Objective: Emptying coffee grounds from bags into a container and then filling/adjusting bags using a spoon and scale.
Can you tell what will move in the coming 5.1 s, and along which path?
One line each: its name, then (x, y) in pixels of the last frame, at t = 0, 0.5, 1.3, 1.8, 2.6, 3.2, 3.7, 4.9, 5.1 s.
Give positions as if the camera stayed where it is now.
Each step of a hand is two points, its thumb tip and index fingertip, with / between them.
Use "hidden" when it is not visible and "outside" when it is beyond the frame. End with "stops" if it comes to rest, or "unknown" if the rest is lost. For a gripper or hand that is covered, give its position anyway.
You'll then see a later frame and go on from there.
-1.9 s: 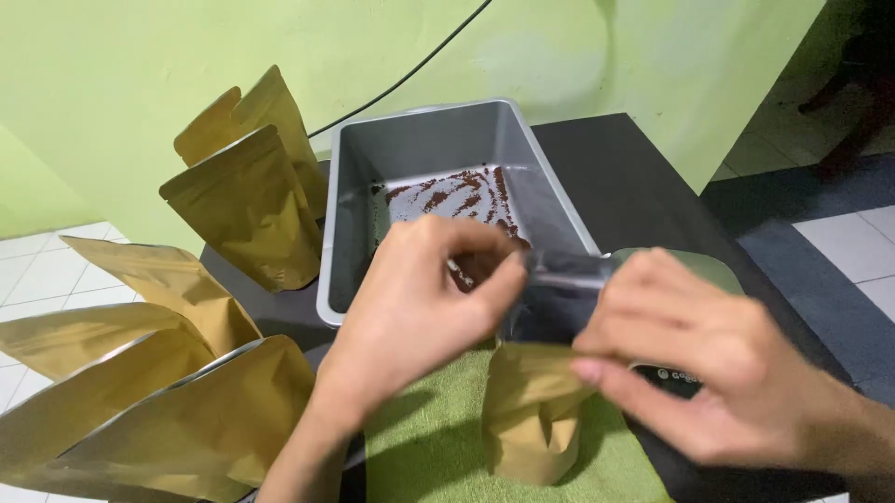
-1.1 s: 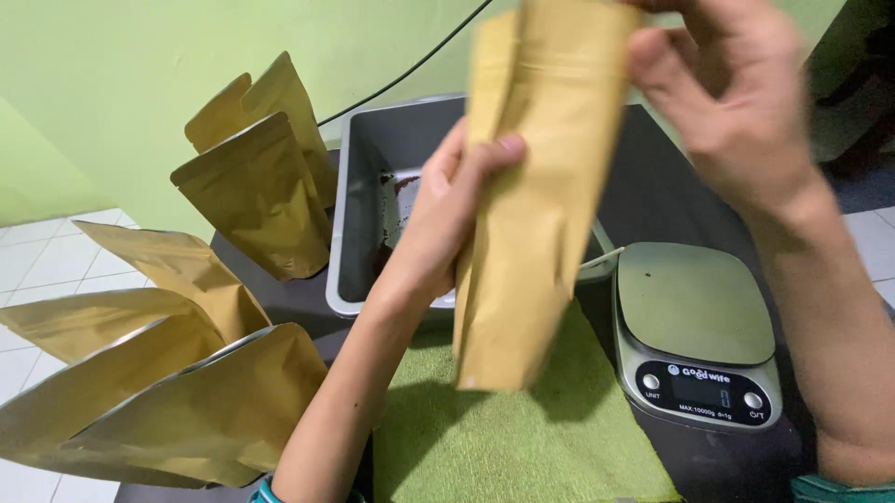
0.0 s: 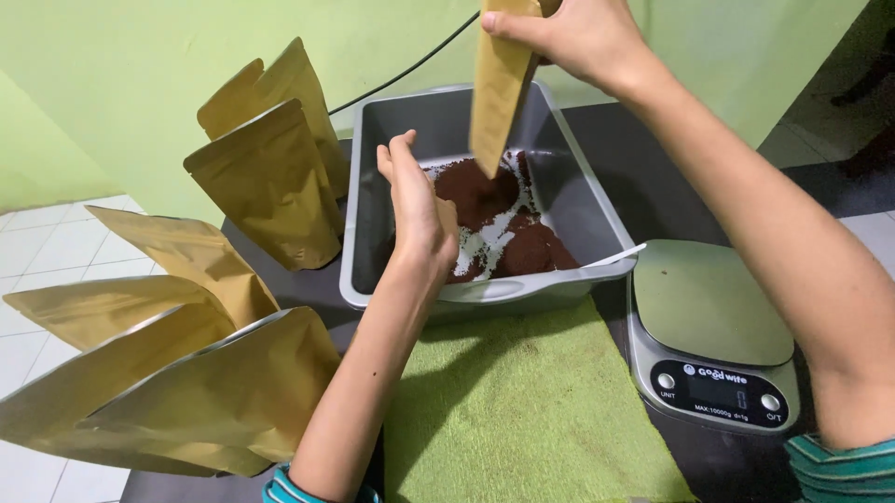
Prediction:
gold kraft stand-up pouch: (501, 77) (533, 83) (476, 80) (522, 76) (516, 77) (522, 106) (531, 139) (595, 72) (595, 72)
gold kraft stand-up pouch: (227, 395) (227, 395) (227, 395) (227, 395) (227, 395) (227, 395) (227, 395) (227, 395) (283, 351)
left hand: (411, 141)/(386, 136) (425, 139)/(399, 135) (471, 188)/(436, 107) (506, 184)/(440, 105) (511, 201)/(446, 111) (500, 173)/(441, 72) (502, 133)/(513, 81) (328, 142)/(236, 25) (288, 174)/(205, 82)
right hand: (486, 24)/(509, 8) (515, 32)/(539, 18) (476, 138)/(493, 3) (517, 24)/outside (512, 24)/outside (560, 187)/(555, 13) (587, 139)/(573, 132) (379, 282)/(329, 251) (358, 331)/(311, 331)

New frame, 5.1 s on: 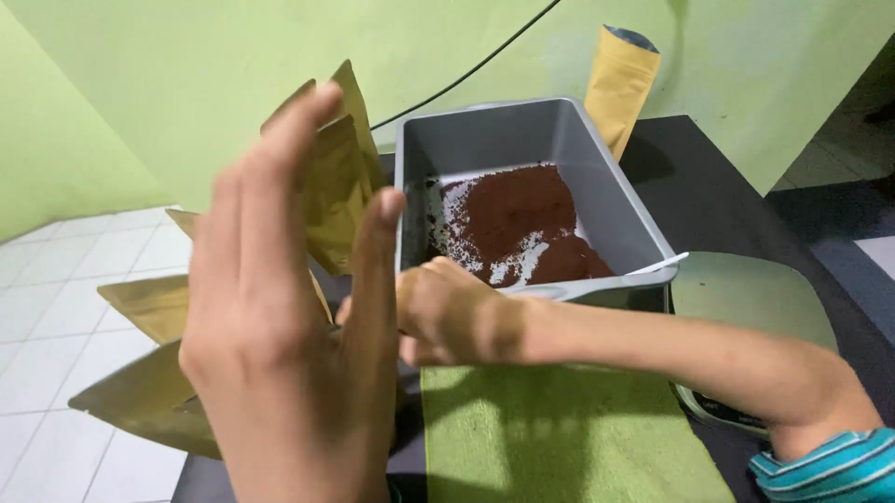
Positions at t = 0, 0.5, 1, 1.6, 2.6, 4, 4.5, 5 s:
gold kraft stand-up pouch: (333, 349) (585, 338) (600, 347) (606, 367) (547, 180) (554, 96) (546, 98) (535, 101)
left hand: (376, 183)/(324, 106) (588, 231)/(575, 186) (643, 295)/(621, 297) (648, 341)/(634, 345) (526, 134)/(562, 175) (465, 128)/(464, 124) (462, 137)/(456, 124) (494, 154)/(436, 95)
right hand: (401, 333)/(358, 332) (689, 277)/(629, 271) (615, 342)/(635, 277) (704, 358)/(661, 341) (621, 33)/(644, 39) (549, 22)/(585, 4) unknown

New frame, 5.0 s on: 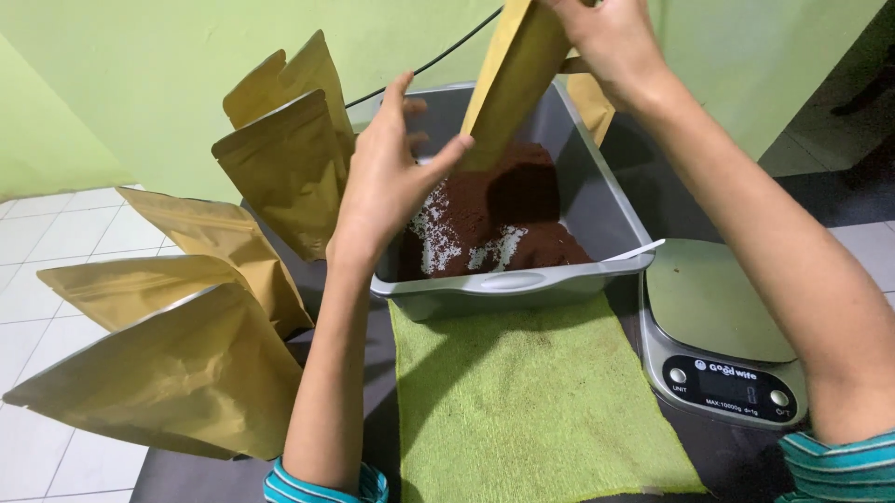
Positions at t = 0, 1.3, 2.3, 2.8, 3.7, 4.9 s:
gold kraft stand-up pouch: (515, 81) (557, 86) (563, 159) (760, 47) (631, 98) (631, 98)
gold kraft stand-up pouch: (175, 374) (175, 374) (175, 374) (175, 374) (252, 331) (575, 370)
left hand: (471, 137)/(411, 73) (491, 143)/(443, 37) (521, 139)/(618, 149) (221, 264)/(137, 165) (191, 268)/(216, 268) (641, 328)/(633, 321)
right hand: outside (562, 36)/outside (619, 172)/(603, 174) (753, 85)/(748, 78) (731, 134)/(720, 145) (676, 329)/(644, 318)

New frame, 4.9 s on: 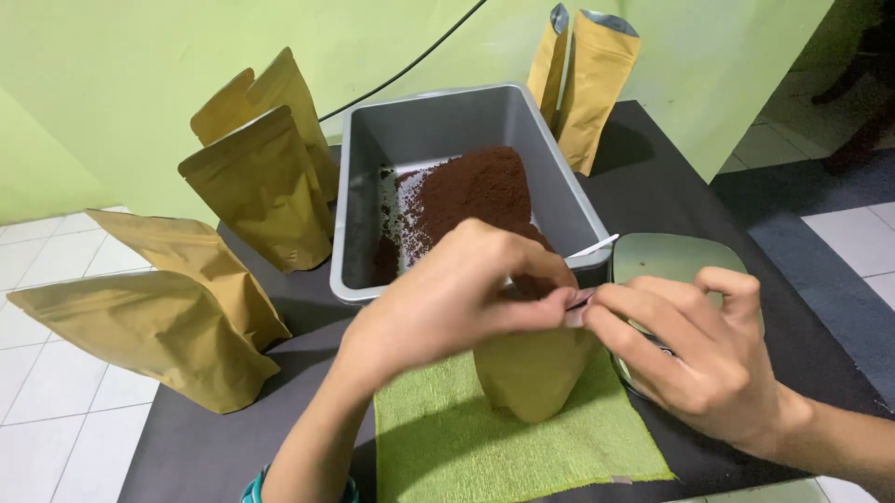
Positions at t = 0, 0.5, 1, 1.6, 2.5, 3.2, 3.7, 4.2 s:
gold kraft stand-up pouch: (531, 361) (561, 358) (558, 211) (452, 172) hidden hidden (511, 92) (534, 100)
left hand: (582, 316)/(580, 311) (546, 260)/(529, 300) (537, 278)/(581, 190) (444, 124)/(474, 142) (363, 112)/(367, 86) (272, 104)/(299, 88) (278, 105)/(301, 100) (283, 107)/(305, 105)
right hand: (620, 317)/(593, 307) (579, 403)/(585, 377) (659, 79)/(660, 58) (489, 230)/(444, 211) unknown

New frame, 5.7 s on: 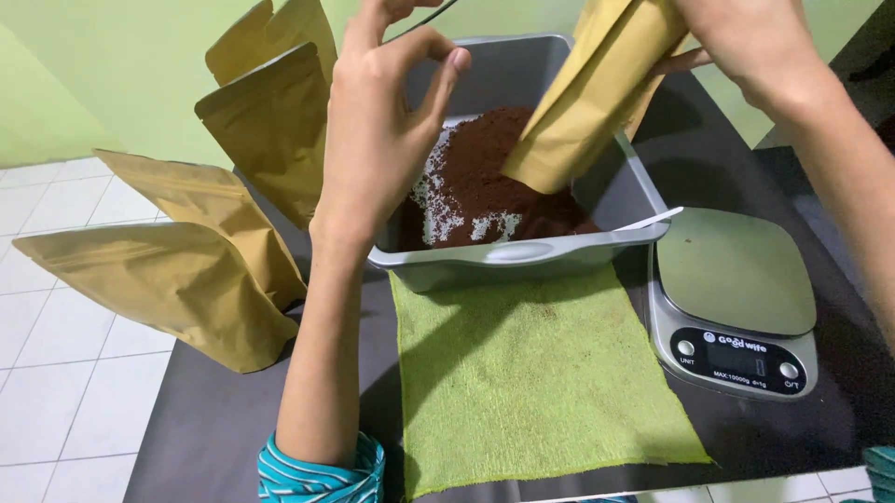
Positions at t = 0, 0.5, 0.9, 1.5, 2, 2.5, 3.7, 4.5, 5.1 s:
gold kraft stand-up pouch: hidden (591, 47) (568, 123) (873, 31) (662, 61) stops
gold kraft stand-up pouch: (168, 291) (168, 291) (168, 291) (168, 291) (166, 304) (492, 332) (583, 329) (542, 111) (465, 120)
left hand: (463, 51)/(453, 65) (543, 152)/outside (541, 109)/(593, 70) (177, 232)/(105, 147) (147, 242)/(144, 238) (416, 240)/(448, 196) (607, 263)/(618, 266) (475, 27)/(555, 72) (441, 85)/(473, 96)

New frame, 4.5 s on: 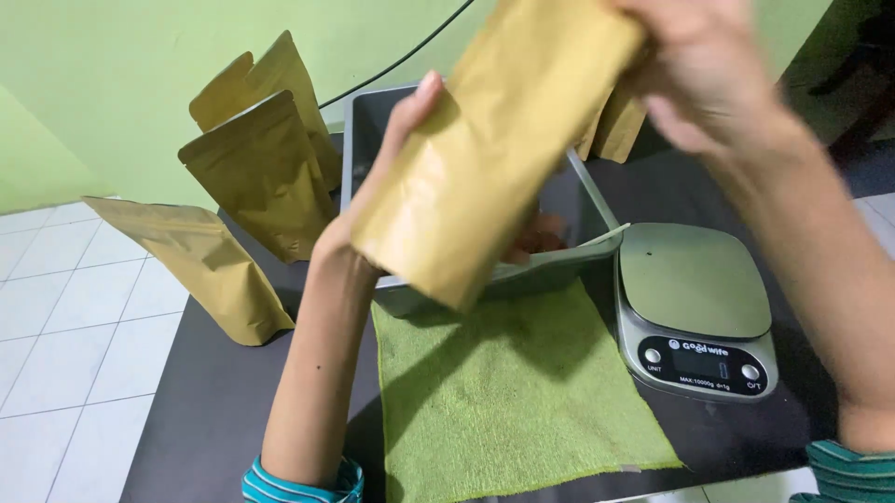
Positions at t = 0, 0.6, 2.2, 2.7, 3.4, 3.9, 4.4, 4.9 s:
gold kraft stand-up pouch: (496, 147) (436, 155) hidden (495, 77) (514, 88) (437, 98) (409, 108) (419, 81)
left hand: (430, 79)/(510, 111) (416, 121)/(447, 130) (309, 70)/(321, 36) (316, 71)/(325, 40) (301, 69)/(304, 41) (490, 179)/(398, 48) (461, 150)/(407, 68) (461, 129)/(393, 59)
right hand: outside (467, 226)/(410, 142) unknown

